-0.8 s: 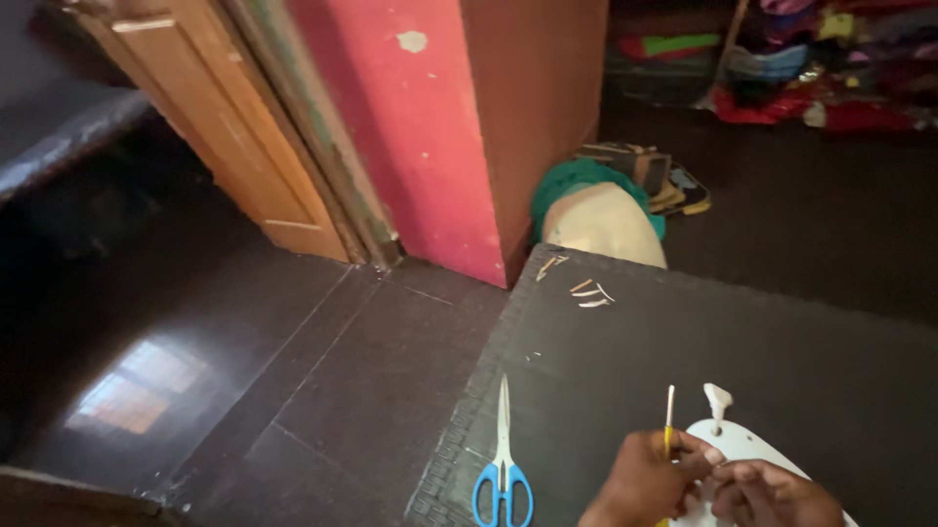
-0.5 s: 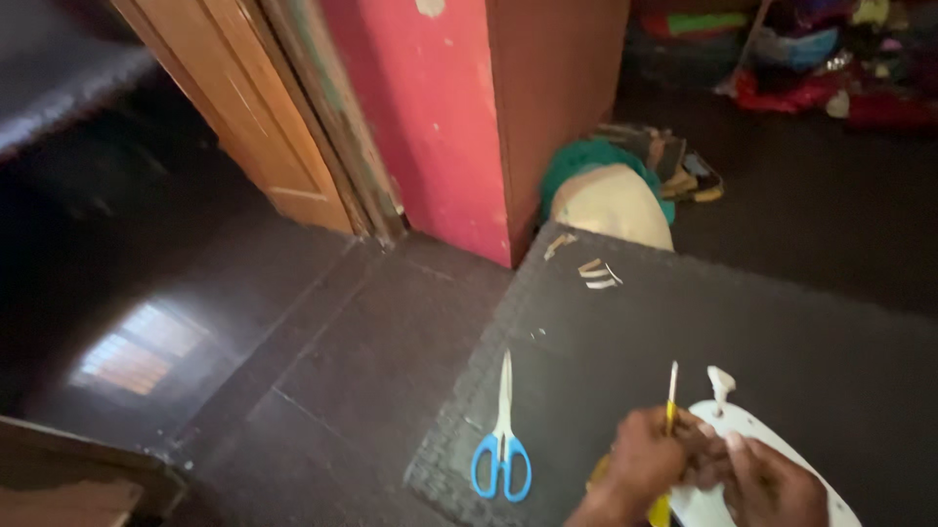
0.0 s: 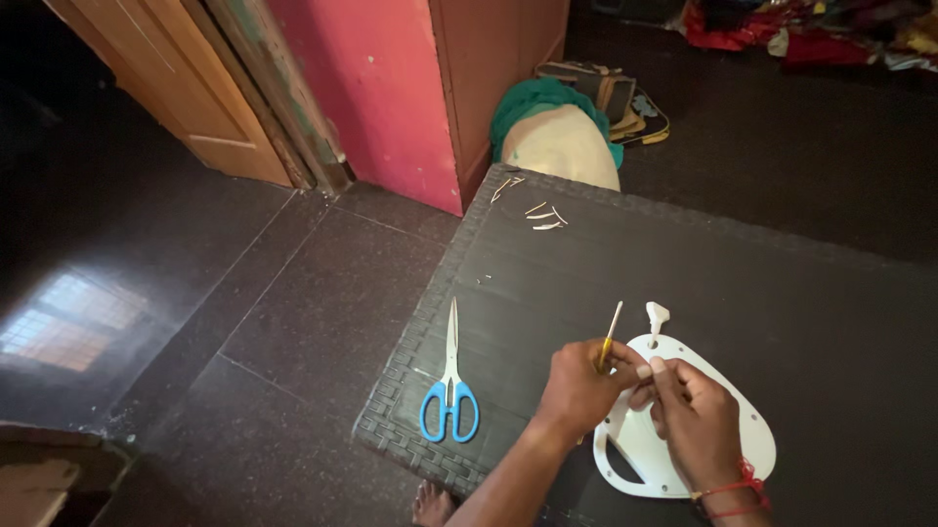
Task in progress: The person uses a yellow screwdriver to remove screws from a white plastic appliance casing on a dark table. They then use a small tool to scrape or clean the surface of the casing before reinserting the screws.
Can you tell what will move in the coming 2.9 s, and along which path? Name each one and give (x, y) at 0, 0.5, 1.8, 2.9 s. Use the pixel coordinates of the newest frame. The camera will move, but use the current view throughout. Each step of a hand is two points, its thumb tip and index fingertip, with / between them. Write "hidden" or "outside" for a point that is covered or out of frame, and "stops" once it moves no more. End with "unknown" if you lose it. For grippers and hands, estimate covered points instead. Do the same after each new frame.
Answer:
yellow screwdriver: (605, 351) (493, 327) (552, 351) (552, 351)
left hand: (642, 368)/(637, 364) (508, 321)/(514, 316) (558, 359)/(530, 324) (558, 351)/(534, 314)
right hand: (656, 363)/(637, 378) (658, 372)/(646, 391) (662, 376)/(645, 389) (720, 375)/(737, 367)

